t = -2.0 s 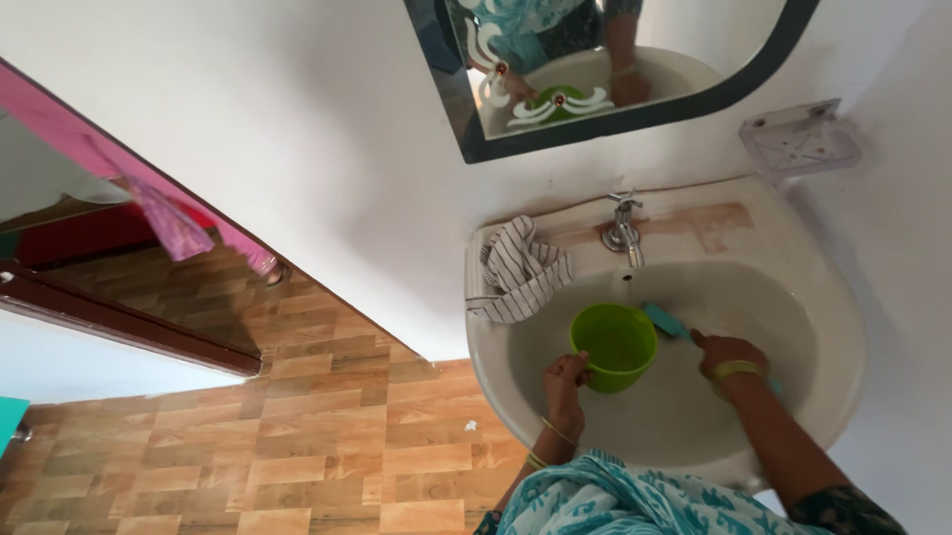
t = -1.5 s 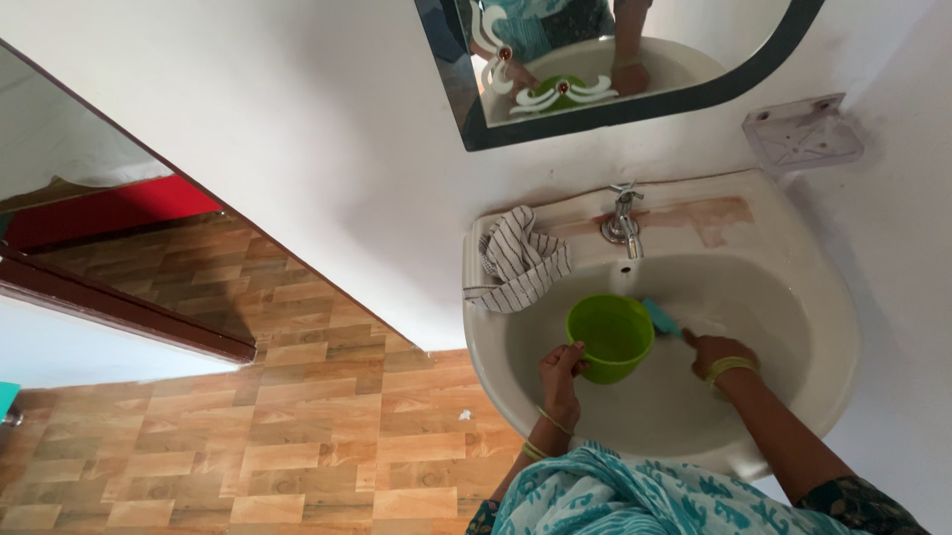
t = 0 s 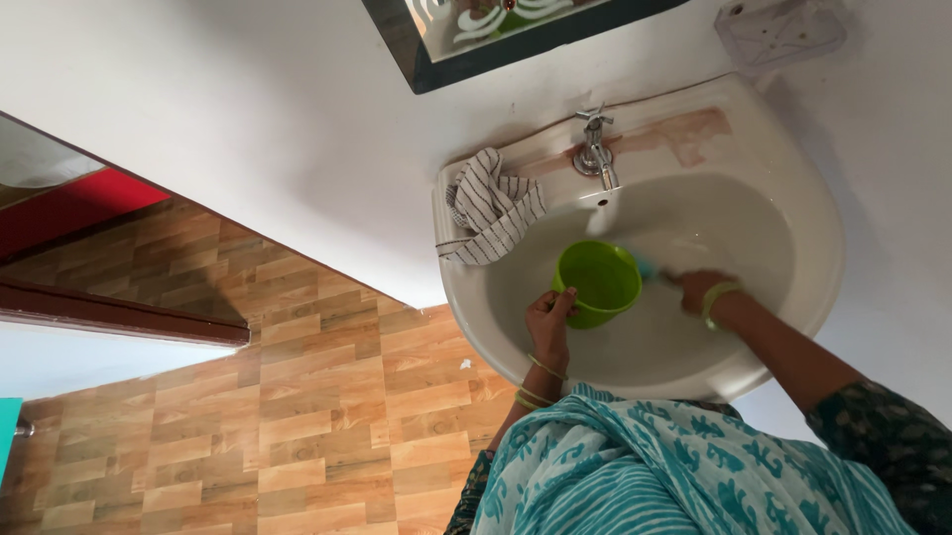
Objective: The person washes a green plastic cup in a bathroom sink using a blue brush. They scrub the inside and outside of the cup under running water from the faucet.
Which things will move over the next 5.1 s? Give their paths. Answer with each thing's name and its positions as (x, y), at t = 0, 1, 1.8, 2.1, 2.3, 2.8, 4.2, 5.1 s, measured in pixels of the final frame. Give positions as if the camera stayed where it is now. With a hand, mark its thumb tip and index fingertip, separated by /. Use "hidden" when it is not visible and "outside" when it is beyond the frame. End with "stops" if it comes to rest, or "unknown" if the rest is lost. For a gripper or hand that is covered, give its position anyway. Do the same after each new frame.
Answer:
teal scrub brush: (660, 275) (602, 329) (624, 345) (682, 277) (656, 309) (697, 258) (651, 318) (661, 307)
left hand: (570, 291)/(571, 309) (565, 289)/(564, 309) (566, 292)/(567, 309) (569, 291)/(569, 308) (581, 295)/(580, 310) (594, 303)/(579, 313) (613, 310)/(594, 322) (591, 296)/(576, 307)
right hand: (694, 302)/(661, 272) (652, 336)/(622, 312) (684, 348)/(646, 327) (712, 304)/(685, 274) (688, 329)/(650, 307) (716, 296)/(699, 261) (683, 343)/(646, 314) (692, 329)/(662, 294)

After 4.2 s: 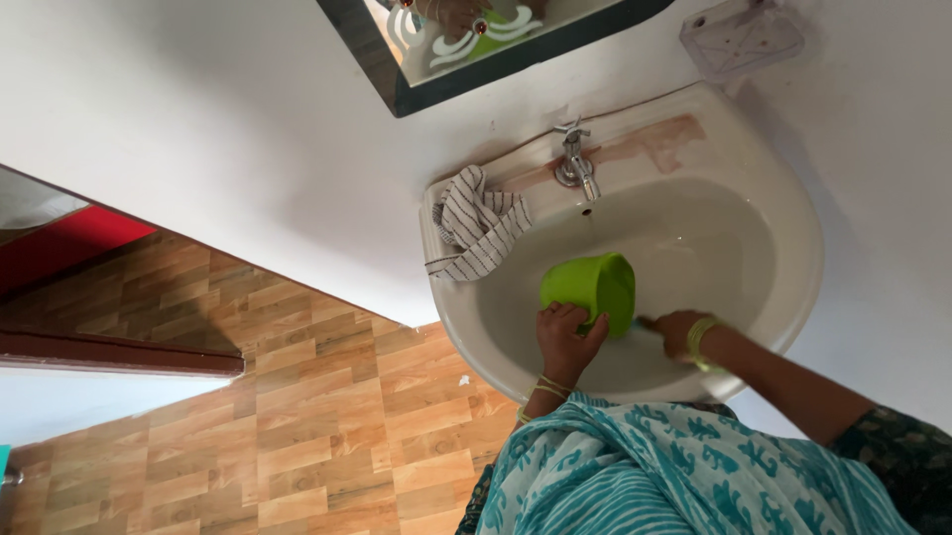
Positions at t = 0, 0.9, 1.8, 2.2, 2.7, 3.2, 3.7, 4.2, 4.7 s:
green plastic mug: (591, 293) (590, 287) (569, 284) (565, 284) (568, 286) stops
teal scrub brush: (644, 322) (653, 311) (675, 282) (706, 286) (697, 258) (655, 264) (626, 299) (583, 328) (622, 294)
left hand: (605, 316)/(587, 330) (582, 304)/(568, 315) (553, 299)/(557, 312) (550, 298)/(554, 312) (552, 298)/(554, 315) (552, 302)/(551, 322) (552, 298)/(553, 317) stops
right hand: (676, 345)/(639, 319) (685, 331)/(653, 298) (703, 307)/(676, 284) (730, 297)/(718, 284) (718, 290)/(694, 271) (676, 293)/(661, 257) (653, 326)/(618, 300) (621, 340)/(592, 317) (640, 318)/(612, 287)

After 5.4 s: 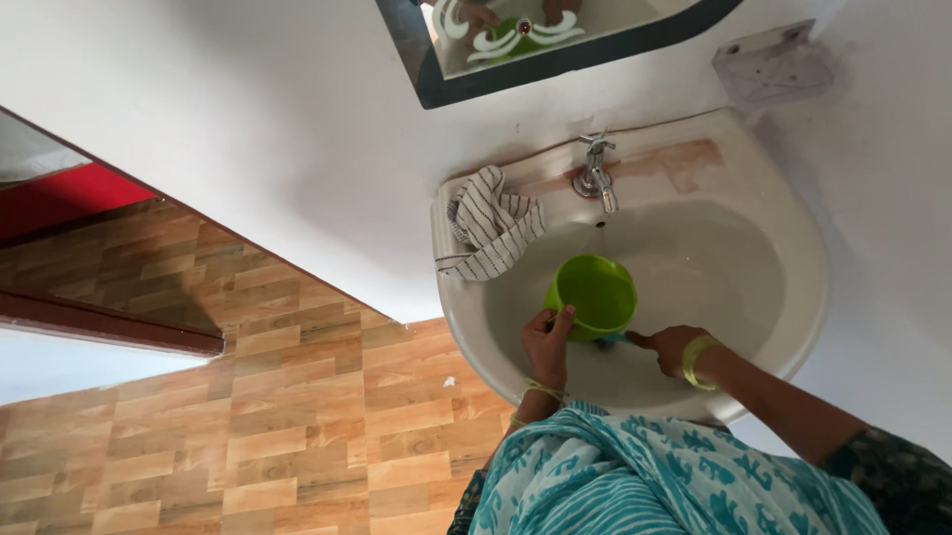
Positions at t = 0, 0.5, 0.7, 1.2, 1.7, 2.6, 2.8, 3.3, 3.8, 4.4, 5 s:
teal scrub brush: (623, 336) (623, 328) (656, 284) (632, 308) (621, 323) (645, 284) (638, 301) (629, 324) (689, 340) (694, 289) (645, 323)
right hand: (666, 362)/(626, 334) (659, 349)/(619, 320) (687, 318)/(659, 282) (667, 341)/(634, 303) (651, 343)/(614, 316) (671, 323)/(642, 288) (678, 337)/(643, 299) (677, 344)/(637, 314) (738, 337)/(688, 316) (724, 315)/(699, 286) (685, 353)/(651, 322)

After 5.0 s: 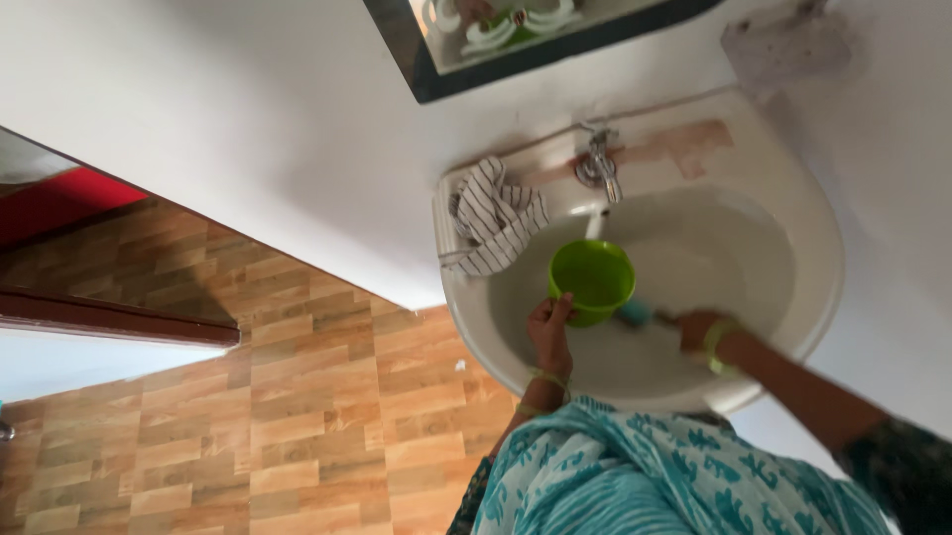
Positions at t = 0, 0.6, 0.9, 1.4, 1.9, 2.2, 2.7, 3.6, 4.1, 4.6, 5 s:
green plastic mug: (591, 281) (574, 280) (570, 274) (555, 266) (565, 268) (564, 270) (570, 271) stops
teal scrub brush: (649, 314) (683, 271) (655, 289) (667, 252) (648, 262) (646, 259) (630, 266) (638, 306) (635, 347) (637, 325) (622, 317)
left hand: (567, 295)/(565, 316) (558, 293)/(559, 307) (550, 290)/(553, 304) (534, 282)/(536, 302) (544, 285)/(546, 303) (542, 291)/(543, 310) (547, 292)/(551, 307) (547, 287)/(553, 299) (552, 288)/(554, 303) stops
right hand: (690, 343)/(655, 312) (700, 308)/(690, 269) (683, 324)/(663, 288) (688, 293)/(673, 262) (672, 295)/(656, 257) (658, 298)/(650, 260) (644, 305)/(635, 266) (681, 331)/(644, 302) (692, 349)/(650, 333) (690, 331)/(651, 313) (667, 335)/(635, 308)

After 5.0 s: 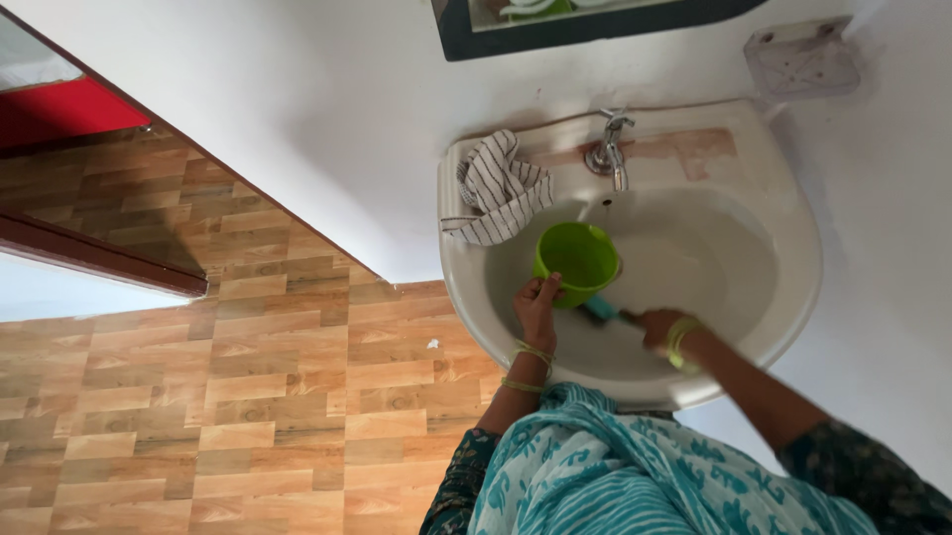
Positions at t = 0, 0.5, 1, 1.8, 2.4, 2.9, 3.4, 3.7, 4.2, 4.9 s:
teal scrub brush: (613, 312) (622, 287) (659, 257) (667, 256) (629, 278) (598, 306) (622, 290) (614, 291) (596, 311) (653, 266)
right hand: (655, 334)/(626, 305) (642, 313)/(624, 279) (668, 304)/(663, 260) (681, 297)/(677, 257) (653, 312)/(634, 273) (643, 325)/(609, 294) (645, 317)/(623, 280) (646, 327)/(616, 290) (631, 336)/(598, 306) (672, 308)/(659, 264)

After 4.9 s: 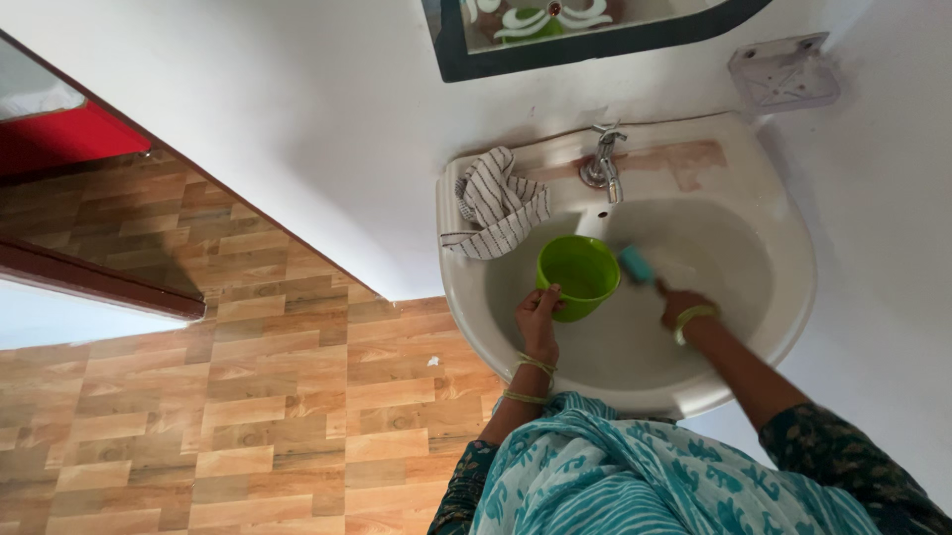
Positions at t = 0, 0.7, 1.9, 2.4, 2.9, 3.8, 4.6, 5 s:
teal scrub brush: (650, 276) (623, 296) (631, 304) (642, 273) (660, 272) (650, 271) (631, 305) (588, 318)
left hand: (555, 287)/(558, 297) (555, 288)/(558, 301) (582, 296)/(588, 309) (578, 300)/(582, 309) (578, 300)/(581, 311) (576, 299)/(578, 311) (576, 299)/(578, 311) (569, 303)/(573, 317)
right hand: (669, 318)/(656, 275) (644, 331)/(624, 294) (647, 329)/(624, 295) (662, 317)/(653, 278) (675, 315)/(664, 272) (665, 317)/(653, 277) (665, 331)/(642, 296) (614, 340)/(593, 320)

